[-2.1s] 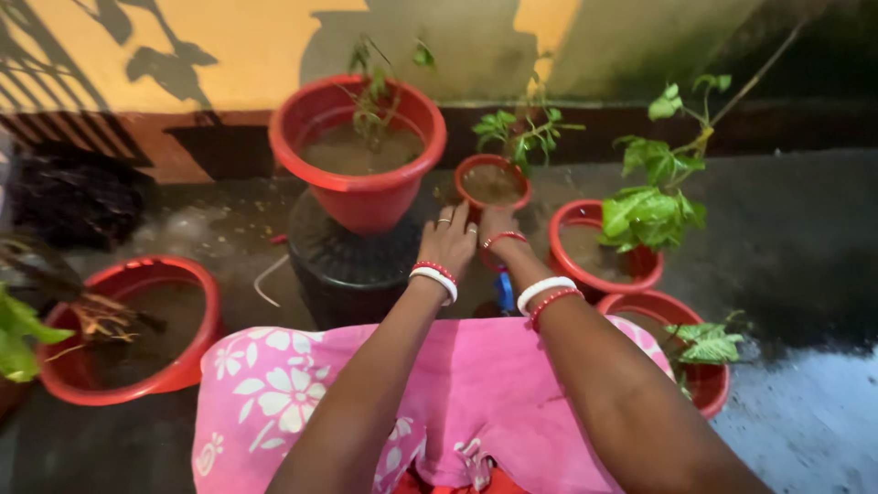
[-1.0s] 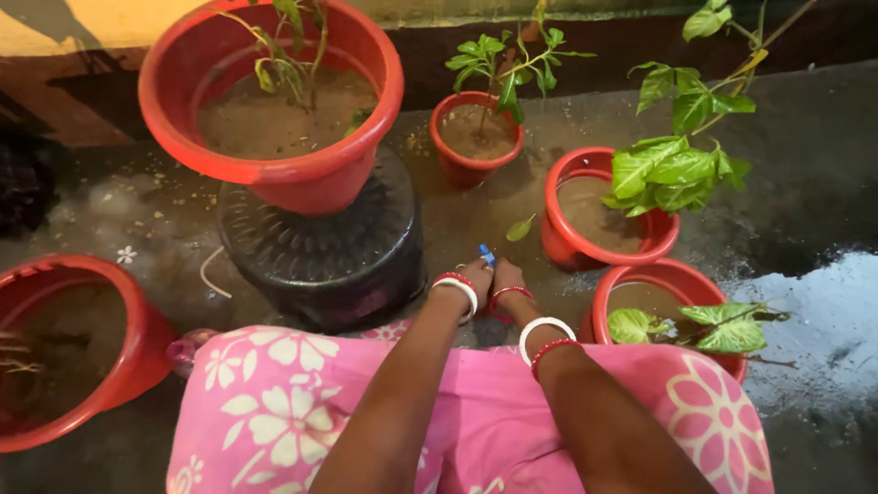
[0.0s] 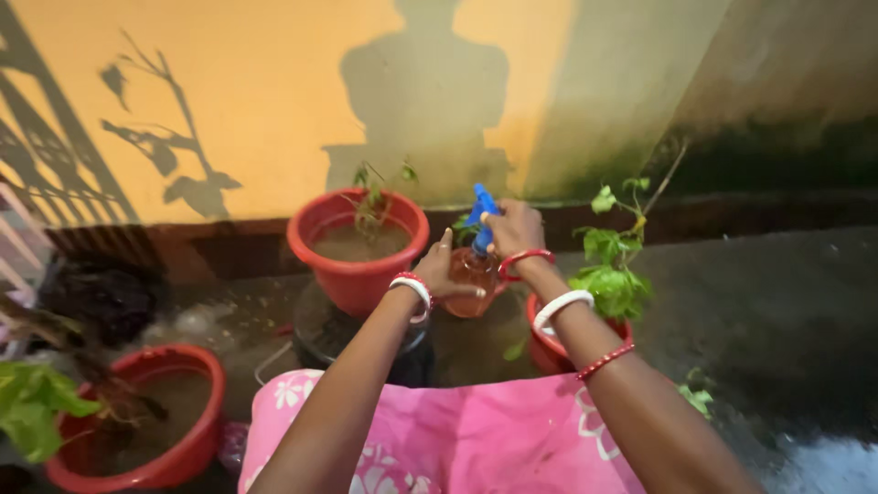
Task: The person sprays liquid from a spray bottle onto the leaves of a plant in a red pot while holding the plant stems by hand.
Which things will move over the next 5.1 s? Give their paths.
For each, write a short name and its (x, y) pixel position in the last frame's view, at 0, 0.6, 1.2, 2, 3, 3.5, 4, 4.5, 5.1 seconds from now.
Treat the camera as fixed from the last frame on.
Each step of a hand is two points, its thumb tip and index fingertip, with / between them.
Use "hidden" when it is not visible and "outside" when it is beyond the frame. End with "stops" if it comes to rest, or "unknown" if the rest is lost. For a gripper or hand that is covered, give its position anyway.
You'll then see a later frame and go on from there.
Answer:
orange spray bottle with blue nozzle: (473, 268) (435, 244) (440, 247) (458, 235) (472, 248) (470, 245) (477, 251) (473, 265) (467, 276)
small thin-stemmed plant with drooping leaves: (372, 199) (372, 199) (372, 199) (372, 199) (390, 182) (396, 175) (388, 163) (391, 198) (379, 201)
left hand: (479, 293)/(447, 227) (451, 275)/(428, 225) (454, 276)/(439, 224) (415, 274)/(408, 253) (399, 224)/(395, 214) (417, 196)/(412, 193) (402, 171)/(404, 171) (379, 194)/(383, 191) (396, 216)/(386, 199)
right hand: (485, 214)/(489, 217) (432, 186)/(442, 157) (429, 217)/(429, 185) (448, 217)/(444, 189) (456, 223)/(452, 192) (452, 224)/(449, 195) (457, 226)/(451, 195) (453, 239)/(449, 204) (447, 247)/(443, 220)

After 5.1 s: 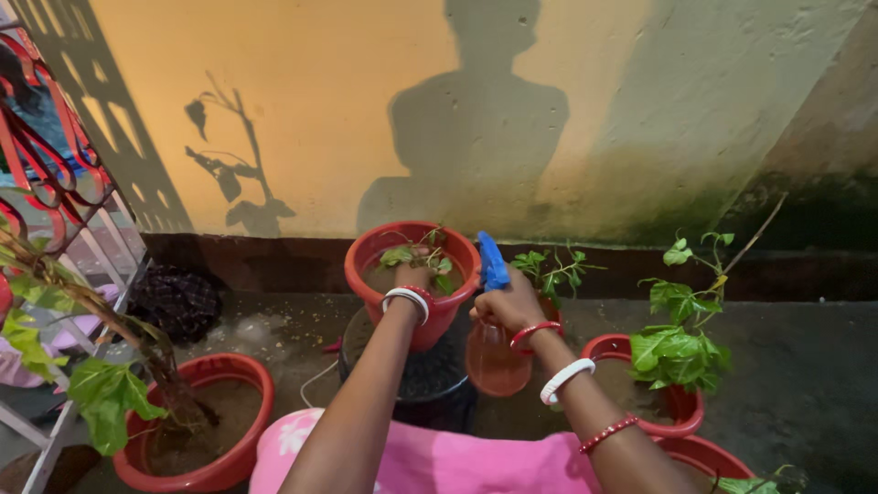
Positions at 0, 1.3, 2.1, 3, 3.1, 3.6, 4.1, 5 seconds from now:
orange spray bottle with blue nozzle: (498, 340) (502, 337) (506, 332) (515, 339) (516, 339) (491, 334) (495, 324) (498, 324)
small thin-stemmed plant with drooping leaves: (423, 257) (430, 241) (448, 241) (446, 235) (439, 236) (429, 236) (449, 244) (434, 257)
left hand: (437, 268)/(429, 251) (397, 237)/(401, 228) (431, 240)/(441, 251) (445, 233)/(458, 240) (428, 225)/(446, 237) (419, 225)/(438, 235) (440, 262)/(445, 246) (442, 283)/(412, 252)

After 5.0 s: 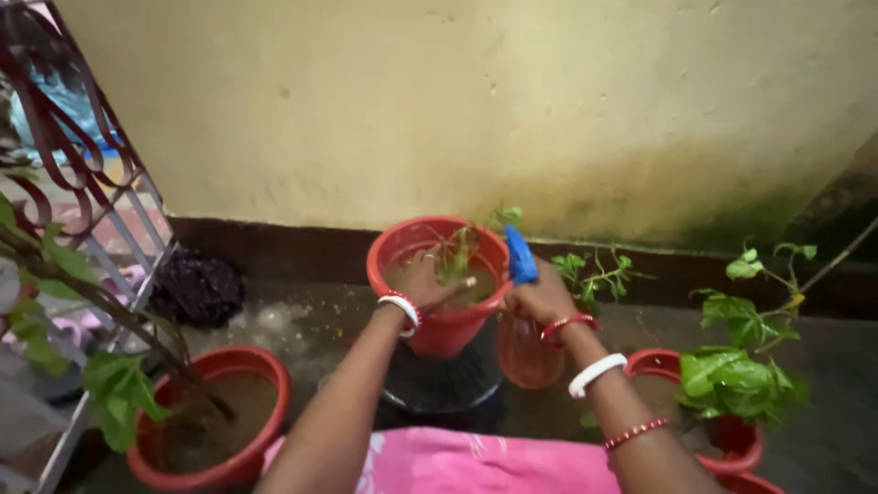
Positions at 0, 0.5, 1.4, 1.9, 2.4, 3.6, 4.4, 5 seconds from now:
orange spray bottle with blue nozzle: (528, 332) (530, 327) (498, 303) (503, 308) (521, 310) (521, 333) (521, 349) (542, 346)
small thin-stemmed plant with drooping leaves: (460, 251) (452, 239) (452, 239) (452, 239) (452, 239) (470, 229) (465, 226) (477, 223)
left hand: (467, 280)/(437, 244) (469, 320)/(452, 294) (463, 314)/(461, 289) (455, 333)/(451, 293) (445, 332)/(451, 313) (451, 213)/(445, 209) (462, 229)/(464, 227) (484, 215)/(481, 217)
right hand: (509, 301)/(505, 271) (517, 296)/(515, 264) (479, 270)/(497, 235) (484, 265)/(505, 240) (502, 266)/(525, 234) (497, 292)/(496, 259) (504, 316)/(509, 282) (528, 306)/(532, 266)

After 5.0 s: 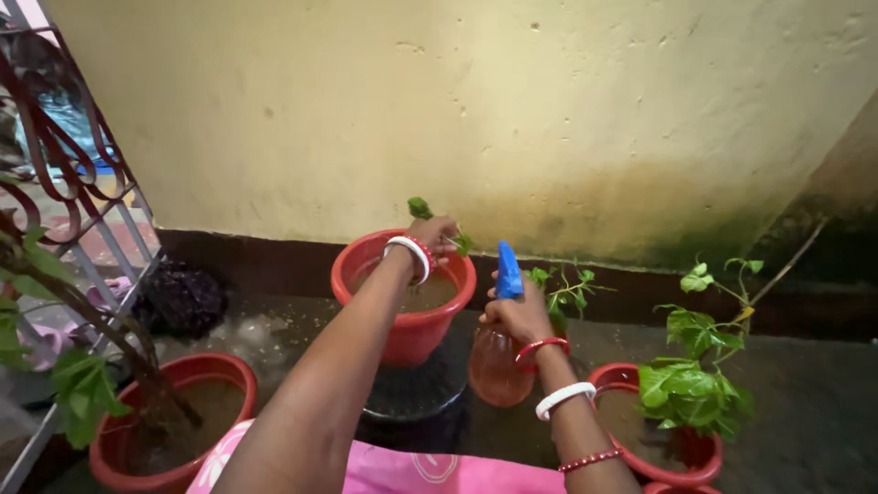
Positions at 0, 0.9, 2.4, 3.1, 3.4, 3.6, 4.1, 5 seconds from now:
orange spray bottle with blue nozzle: (502, 347) (496, 351) (487, 352) (493, 354) (493, 354) (485, 351) (464, 342) (465, 349)
small thin-stemmed plant with drooping leaves: (447, 236) (443, 258) (439, 248) (465, 248) (462, 240) (453, 233) (422, 237) (422, 244)
left hand: (454, 230)/(453, 232) (450, 233)/(436, 244) (427, 207)/(445, 235) (452, 243)/(465, 238) (451, 228)/(460, 231) (443, 231)/(452, 221) (412, 244)/(418, 226) (412, 255)/(411, 236)
right hand: (489, 309)/(494, 274) (480, 318)/(482, 285) (467, 316)/(468, 287) (476, 319)/(480, 287) (475, 320)/(479, 293) (465, 316)/(466, 293) (441, 308)/(446, 286) (436, 311)/(440, 290)

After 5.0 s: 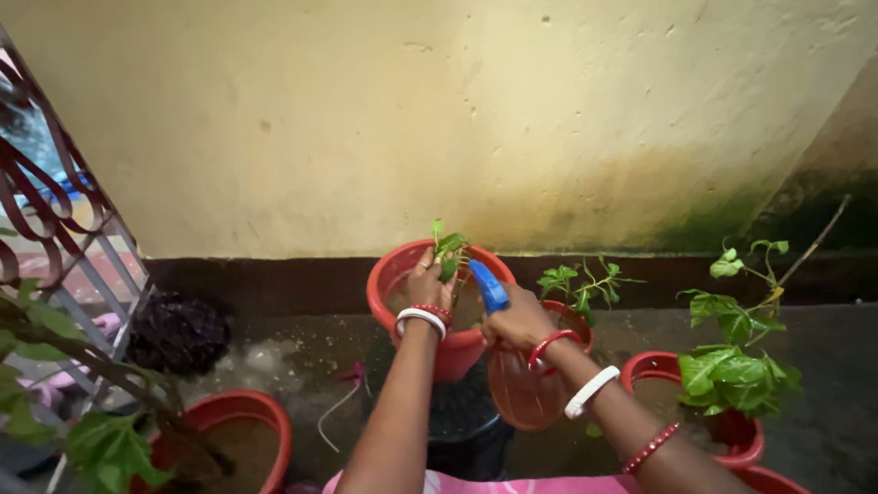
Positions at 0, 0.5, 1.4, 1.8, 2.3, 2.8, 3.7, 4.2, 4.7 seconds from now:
left hand: (438, 265)/(432, 244) (433, 257)/(429, 239) (431, 262)/(430, 248) (430, 261)/(429, 247) (431, 265)/(428, 250) (430, 259)/(428, 245) (423, 255)/(430, 246) (417, 251)/(426, 247) (412, 250)/(428, 246)
right hand: (486, 329)/(484, 304) (481, 329)/(479, 302) (494, 312)/(493, 295) (491, 316)/(493, 297) (478, 327)/(477, 304) (485, 334)/(483, 307) (481, 327)/(480, 309) stops

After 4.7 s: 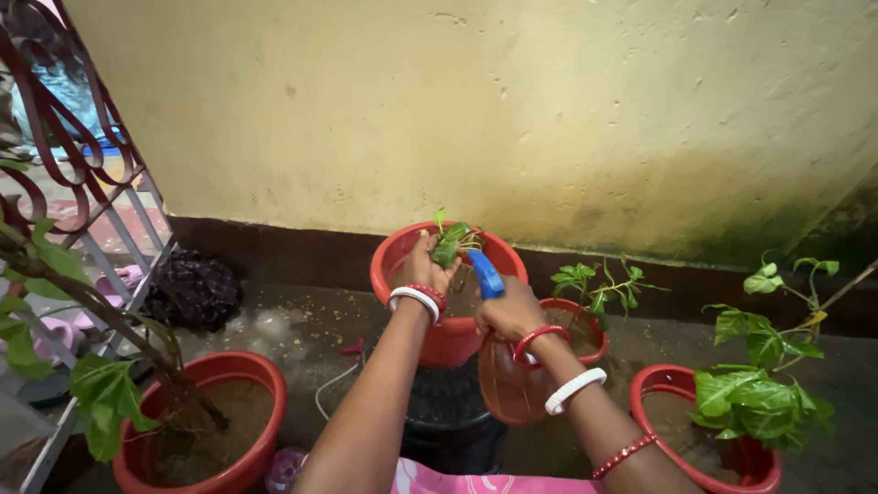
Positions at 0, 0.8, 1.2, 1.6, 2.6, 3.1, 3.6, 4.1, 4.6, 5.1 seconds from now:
left hand: (423, 233)/(440, 231) (420, 234)/(440, 232) (424, 240)/(436, 237) (427, 241)/(435, 237) (428, 241)/(435, 238) (428, 242)/(433, 239) (426, 241)/(432, 238) (431, 248)/(440, 235) (438, 255)/(441, 236) (450, 260)/(441, 237)

